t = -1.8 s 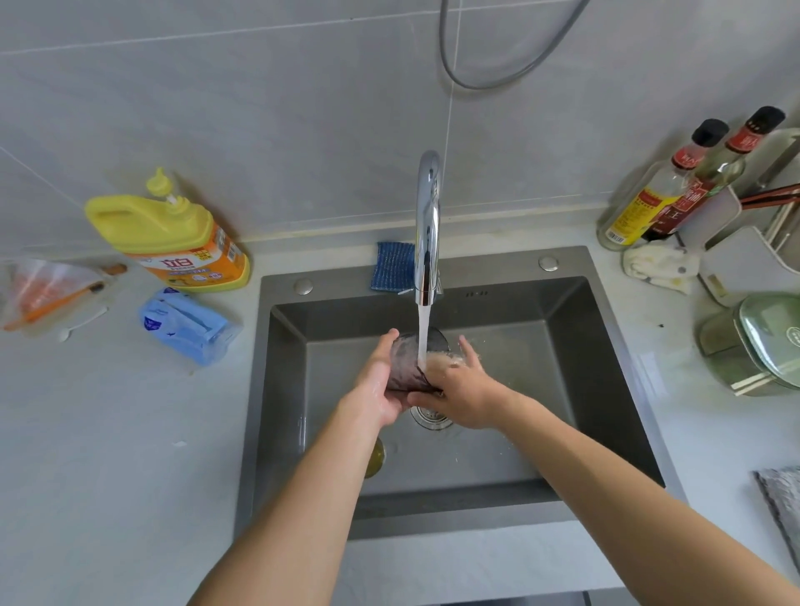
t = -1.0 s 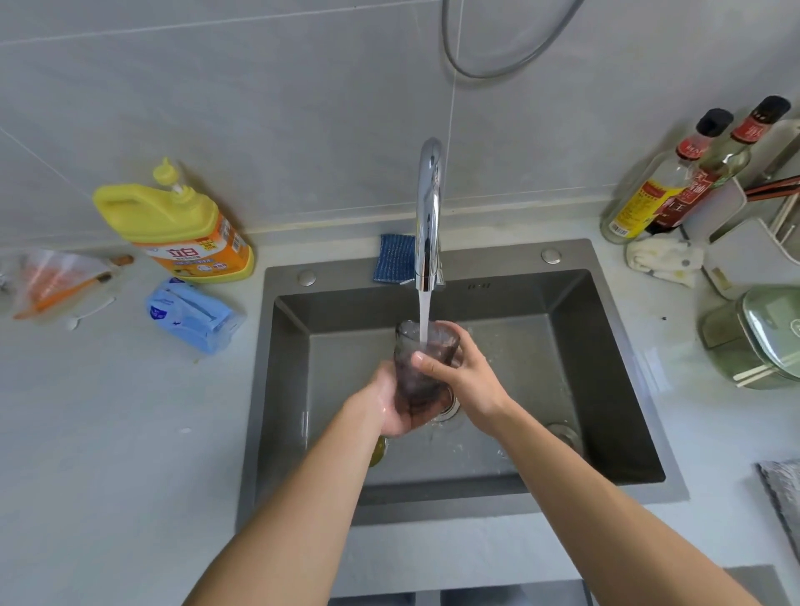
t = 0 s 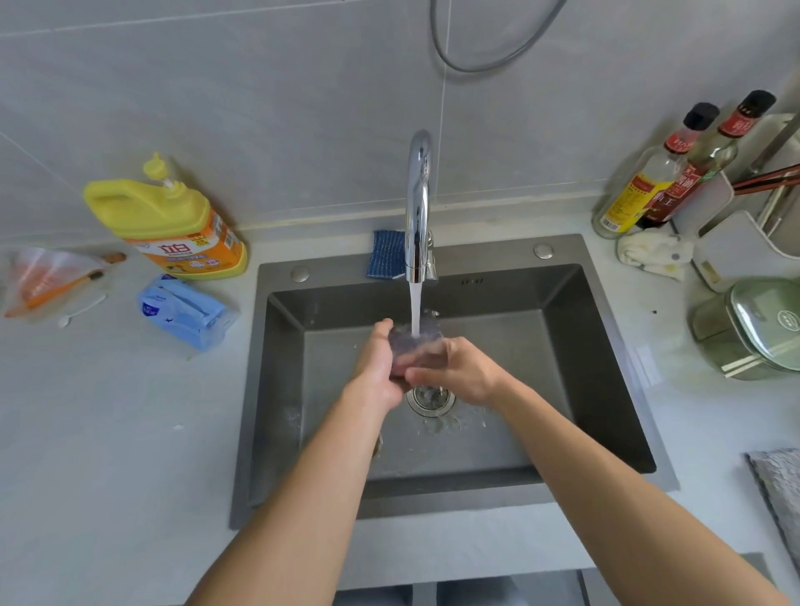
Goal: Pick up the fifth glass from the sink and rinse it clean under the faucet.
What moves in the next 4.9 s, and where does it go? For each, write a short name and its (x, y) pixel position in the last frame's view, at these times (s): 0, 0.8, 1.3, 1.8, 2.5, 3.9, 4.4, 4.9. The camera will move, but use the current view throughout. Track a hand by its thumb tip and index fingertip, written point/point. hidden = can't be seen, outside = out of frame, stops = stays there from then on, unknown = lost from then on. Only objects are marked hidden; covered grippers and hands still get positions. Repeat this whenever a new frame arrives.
smoky gray textured glass: (418, 351) (442, 332) (431, 350) (430, 342) (408, 340) (415, 347) (425, 344) (414, 337)
left hand: (395, 320)/(420, 338) (406, 307)/(438, 312) (416, 311)/(443, 340) (404, 355)/(438, 362) (397, 312)/(411, 333) (422, 328)/(438, 315) (443, 363)/(445, 325) (433, 372)/(412, 314)
right hand: (408, 373)/(400, 366) (448, 297)/(440, 315) (418, 322)/(420, 351) (419, 312)/(432, 314) (409, 337)/(414, 355) (428, 307)/(419, 302) (454, 303)/(417, 325) (427, 303)/(405, 305)

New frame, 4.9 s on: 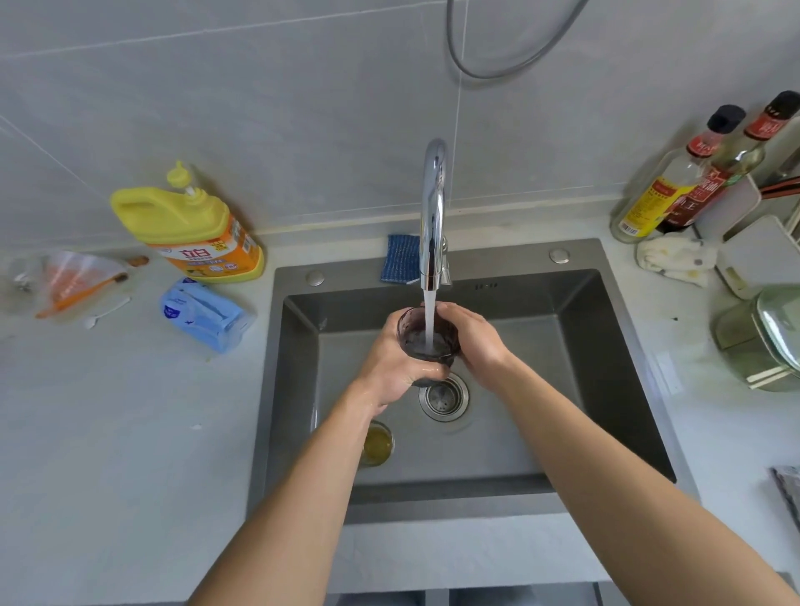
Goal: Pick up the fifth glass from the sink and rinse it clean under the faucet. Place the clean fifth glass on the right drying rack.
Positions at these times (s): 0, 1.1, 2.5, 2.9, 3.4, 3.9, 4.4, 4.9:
smoky gray textured glass: (428, 342) (449, 369) outside outside hidden hidden hidden hidden
left hand: (446, 378)/(426, 320) (448, 332)/(474, 361) outside/(749, 595) outside unknown
right hand: (440, 309)/(418, 311) (456, 327)/(452, 346) outside outside unknown

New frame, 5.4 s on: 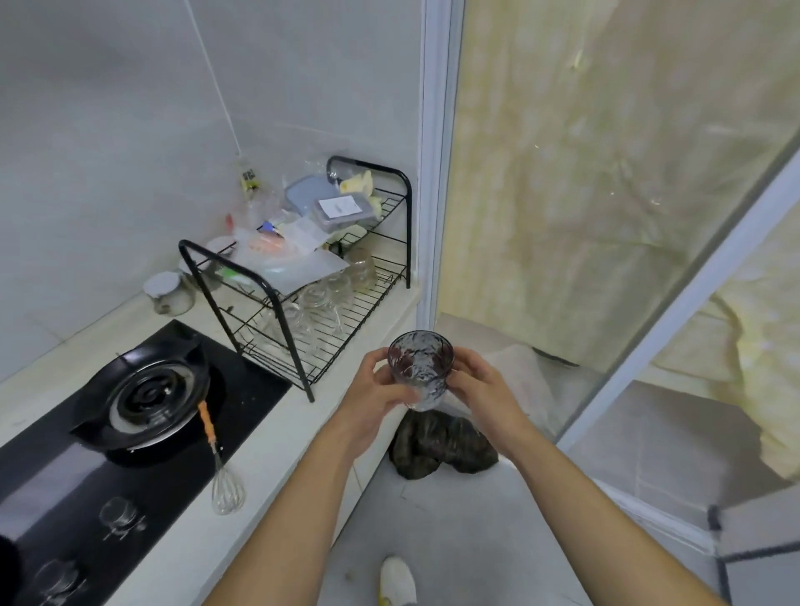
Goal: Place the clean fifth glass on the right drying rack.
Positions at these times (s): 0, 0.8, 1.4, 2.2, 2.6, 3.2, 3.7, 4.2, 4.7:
smoky gray textured glass: (420, 367) (399, 287) (382, 282) (367, 283) (362, 280) (356, 287) stops
left hand: (413, 404)/(401, 359) (410, 297)/(392, 291) (363, 275)/(369, 292) (350, 281)/(368, 284) (344, 274)/(358, 281) (360, 296)/(360, 297) (357, 285)/(351, 290) (377, 377)/(350, 398) outside
right hand: (448, 381)/(437, 353) (415, 281)/(409, 277) (374, 265)/(376, 269) (363, 275)/(359, 276) (358, 272)/(353, 276) (357, 282)/(360, 292) (366, 270)/(364, 274) (419, 292)/(405, 286) (410, 414)/(388, 411)

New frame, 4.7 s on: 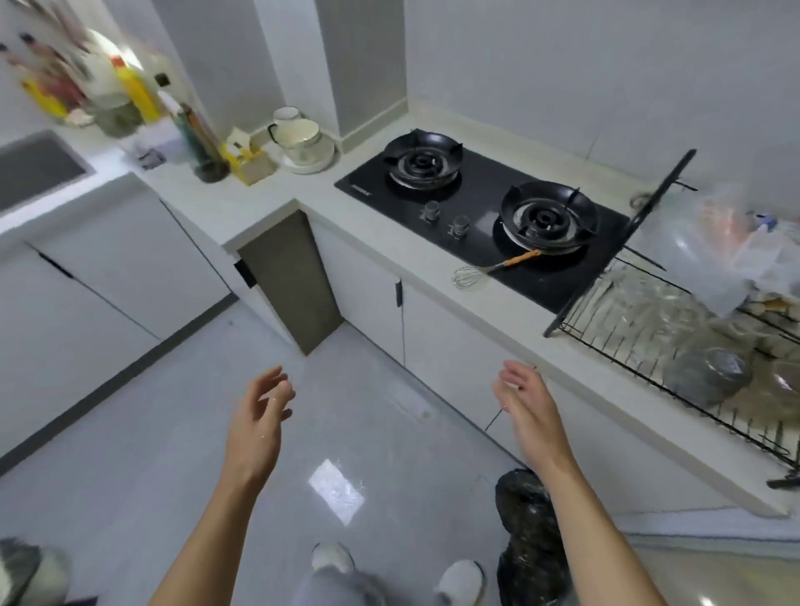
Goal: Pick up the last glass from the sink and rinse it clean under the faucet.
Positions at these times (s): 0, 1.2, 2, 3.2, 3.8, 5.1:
left hand: (285, 380)/(284, 367) outside outside outside outside outside
right hand: (495, 383)/(500, 363) (158, 288)/(158, 280) (54, 233)/(53, 227) outside outside outside

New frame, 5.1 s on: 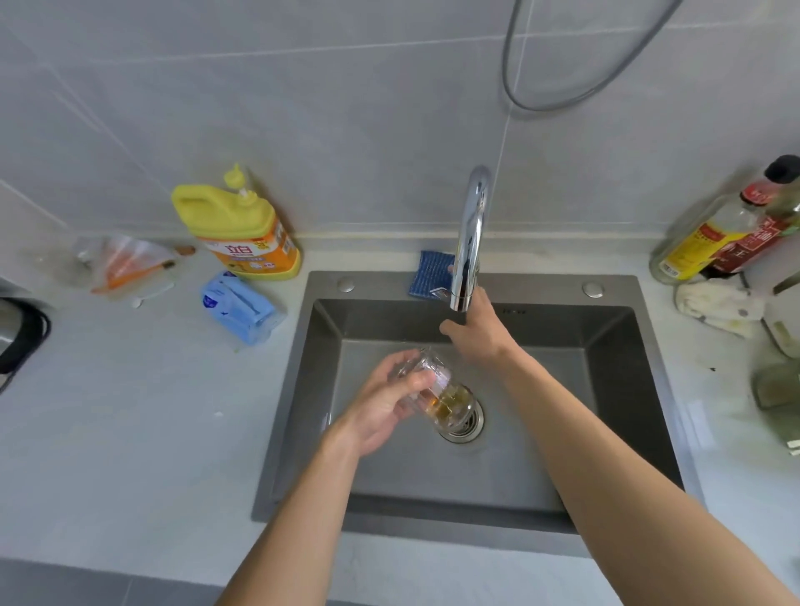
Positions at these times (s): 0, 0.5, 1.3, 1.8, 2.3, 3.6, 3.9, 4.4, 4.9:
small clear glass: (432, 387) (443, 376) (450, 377) (456, 385) (455, 367) (435, 374) (440, 370) (439, 375) (458, 377)
chrome faucet lever: (452, 292) (469, 297) stops
left hand: (433, 381)/(425, 360) (435, 348)/(469, 367) (423, 349)/(449, 371) (437, 352)/(458, 382) (431, 344)/(455, 363) (426, 340)/(453, 368) (427, 339)/(459, 372) (420, 346)/(445, 372) (432, 356)/(468, 372)
right hand: (446, 322)/(450, 281) (451, 340)/(440, 349) (433, 386)/(425, 397) (441, 417)/(438, 408) (431, 380)/(425, 391) (429, 402)/(424, 396) (438, 383)/(427, 385) (442, 388)/(446, 371) (454, 344)/(461, 369)

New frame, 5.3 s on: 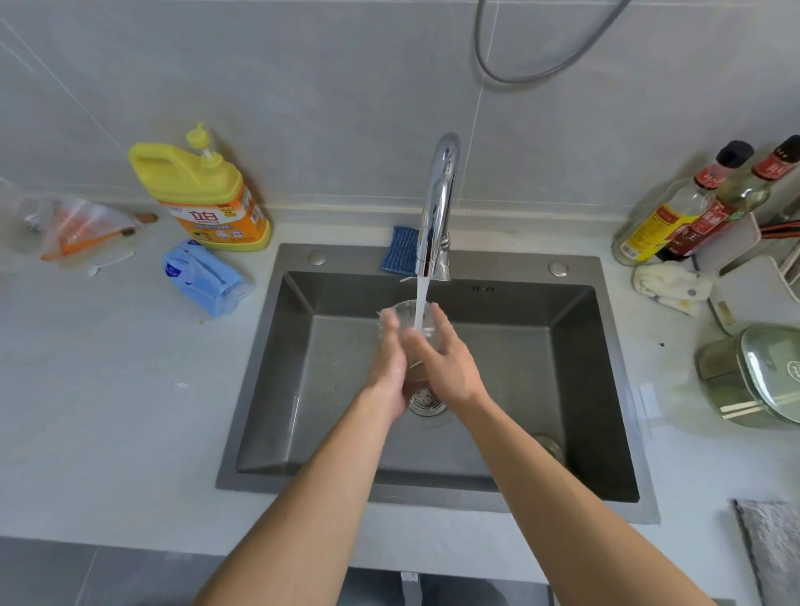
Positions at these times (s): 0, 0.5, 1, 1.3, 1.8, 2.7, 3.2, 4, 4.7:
small clear glass: (410, 330) (415, 347) (412, 341) (414, 349) (410, 337) (418, 346) (421, 342) (424, 341) (409, 341)
left hand: (398, 305)/(438, 327) (391, 313)/(431, 340) (393, 322)/(423, 335) (395, 319)/(421, 336) (389, 323)/(419, 333) (419, 347)/(428, 350) (412, 330)/(429, 332) (416, 316)/(440, 325) (385, 333)/(408, 350)
right hand: (409, 330)/(429, 305) (424, 340)/(426, 328) (392, 347)/(427, 321) (394, 331)/(406, 367) (388, 360)/(404, 371) (402, 388)/(410, 320) (396, 368)/(414, 321) (412, 318)/(433, 307) (403, 330)/(431, 300)

